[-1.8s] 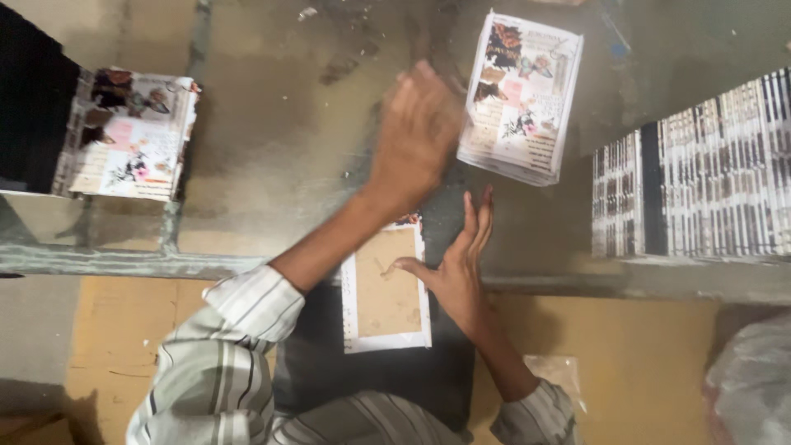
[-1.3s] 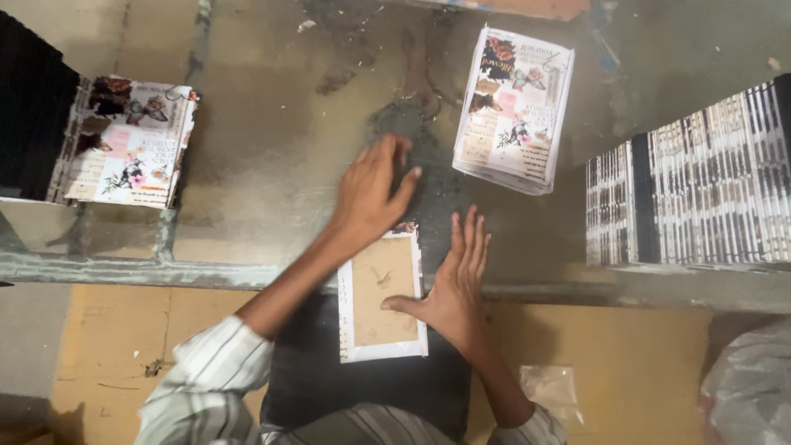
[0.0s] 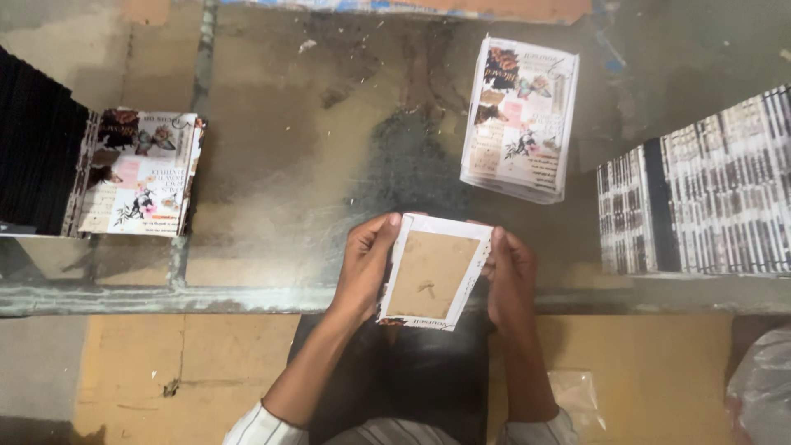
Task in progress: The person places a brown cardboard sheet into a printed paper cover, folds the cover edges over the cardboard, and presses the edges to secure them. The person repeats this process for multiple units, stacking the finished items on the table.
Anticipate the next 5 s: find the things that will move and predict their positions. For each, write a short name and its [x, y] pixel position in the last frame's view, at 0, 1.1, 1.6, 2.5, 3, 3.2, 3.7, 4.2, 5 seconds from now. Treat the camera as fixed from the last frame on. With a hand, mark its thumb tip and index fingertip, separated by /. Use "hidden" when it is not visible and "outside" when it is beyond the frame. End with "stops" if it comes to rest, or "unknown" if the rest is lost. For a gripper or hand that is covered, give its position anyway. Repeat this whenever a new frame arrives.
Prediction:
cardboard sheet with printed paper cover: [433, 272] [420, 284] [414, 298] [414, 307] [414, 301] [411, 298] [415, 309] [416, 308] [167, 177]
left hand: [394, 221]/[418, 235] [401, 239]/[413, 233] [378, 247]/[392, 238] [390, 282]/[407, 262] [411, 212]/[426, 198] [446, 193]/[462, 169] [457, 172]/[472, 146] [454, 232]/[434, 205] [184, 222]/[184, 251]
right hand: [498, 233]/[471, 229] [464, 238]/[452, 229] [450, 258]/[448, 237] [427, 299]/[431, 238] [423, 302]/[419, 261] [422, 299]/[421, 266] [426, 306]/[494, 240] [418, 308]/[497, 233] [496, 275]/[533, 224]

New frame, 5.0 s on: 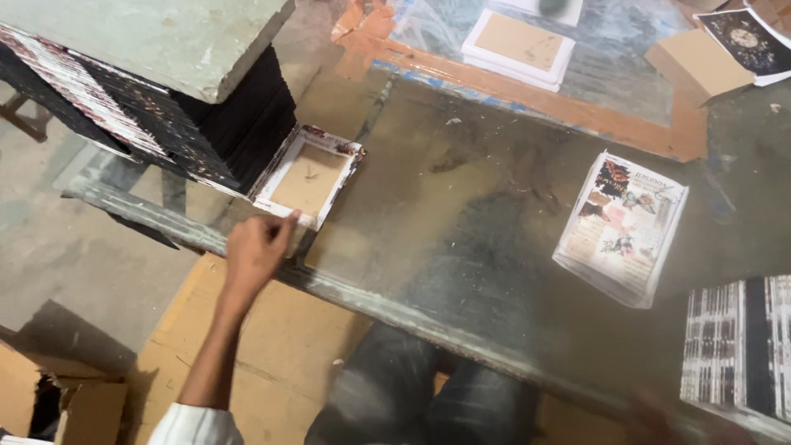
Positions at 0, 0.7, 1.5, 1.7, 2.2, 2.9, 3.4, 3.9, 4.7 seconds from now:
cardboard sheet with printed paper cover: [622, 225] [622, 225] [618, 208] [620, 207] [620, 208] [630, 216] [619, 215] [622, 213] [720, 231]
left hand: [301, 211]/[287, 234] [372, 255]/[354, 206] [386, 313]/[382, 282] [385, 311]/[382, 283] [388, 309]/[387, 279] [392, 301]/[395, 275] [388, 301]/[392, 275] [381, 298]/[388, 274] [596, 327]/[615, 273]
right hand: [555, 332]/[603, 291] [628, 359]/[686, 330] [571, 237]/[576, 231] [564, 245]/[574, 232] [601, 223]/[606, 216] [578, 257]/[612, 231] [563, 253]/[570, 242] [595, 232]/[592, 226] [759, 244]/[751, 235]

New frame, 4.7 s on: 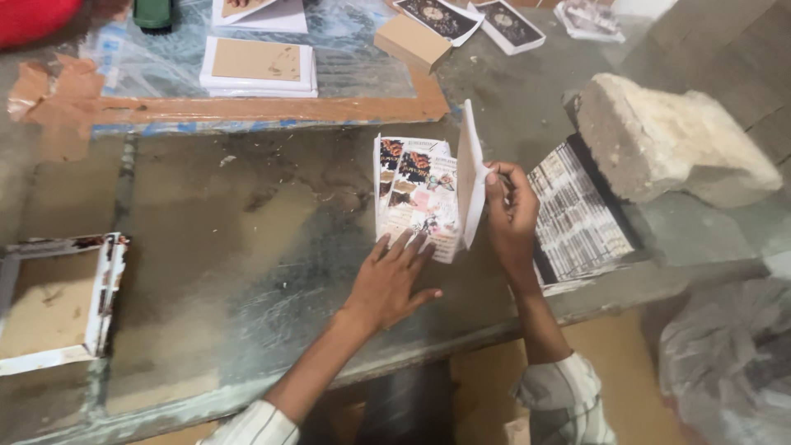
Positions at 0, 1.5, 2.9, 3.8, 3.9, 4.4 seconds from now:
cardboard sheet with printed paper cover: [471, 176] [330, 369] [315, 314] [316, 320] [314, 320] [320, 304]
floral printed paper cover: [426, 204] [406, 185] stops
left hand: [435, 291]/[427, 240] [310, 372]/[340, 330] [302, 315]/[309, 295] [276, 315]/[253, 298] [286, 296]/[270, 285] [294, 336]/[302, 301]
right hand: [491, 177]/[486, 172] [372, 355]/[367, 329] [344, 318]/[357, 266] [346, 323]/[380, 265] [333, 333]/[366, 263] [368, 339]/[373, 316]

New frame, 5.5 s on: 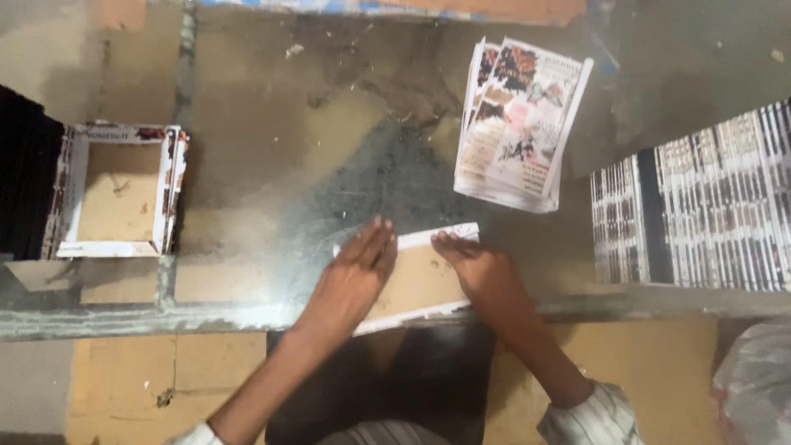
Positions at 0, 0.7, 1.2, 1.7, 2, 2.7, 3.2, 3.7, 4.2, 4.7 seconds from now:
cardboard sheet with printed paper cover: [408, 278] [418, 276] [418, 283] [432, 295] [437, 295] [410, 297] [406, 301] [404, 313] [404, 317] [408, 326]
left hand: [374, 272]/[390, 235] [392, 291]/[403, 264] [402, 319]/[358, 259] [392, 254]/[375, 253] [396, 294]/[395, 289] [372, 242]/[393, 253] [379, 246]/[391, 250] [374, 257]/[384, 249] [391, 301]/[405, 267] [402, 210]/[408, 190]
right hand: [455, 260]/[437, 239] [432, 295]/[456, 231] [442, 298]/[488, 229] [418, 327]/[459, 245] [443, 317]/[510, 255] [465, 247]/[439, 253] [453, 251]/[441, 260] [439, 266]/[435, 250] [422, 300]/[434, 251] [419, 318]/[417, 275]

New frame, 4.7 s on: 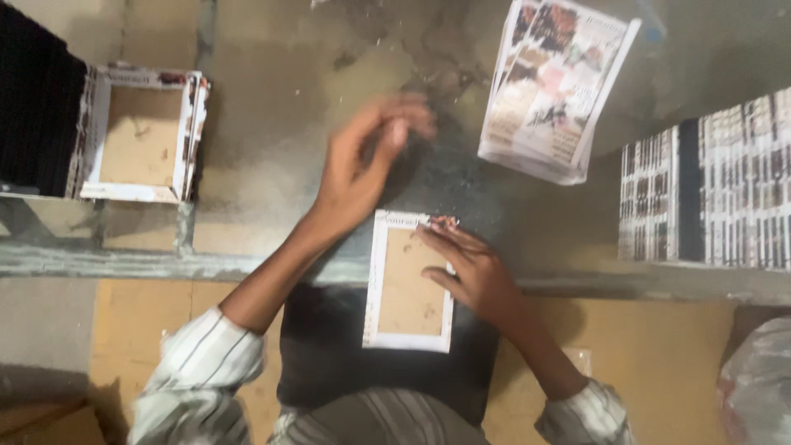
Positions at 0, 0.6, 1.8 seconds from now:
cardboard sheet with printed paper cover: [412, 282] [405, 283] [474, 229]
left hand: [413, 158]/[421, 139] [488, 195]/[512, 178] [402, 233]/[409, 247]
right hand: [423, 275]/[424, 232] [420, 271]/[503, 212] [482, 232]/[496, 208]

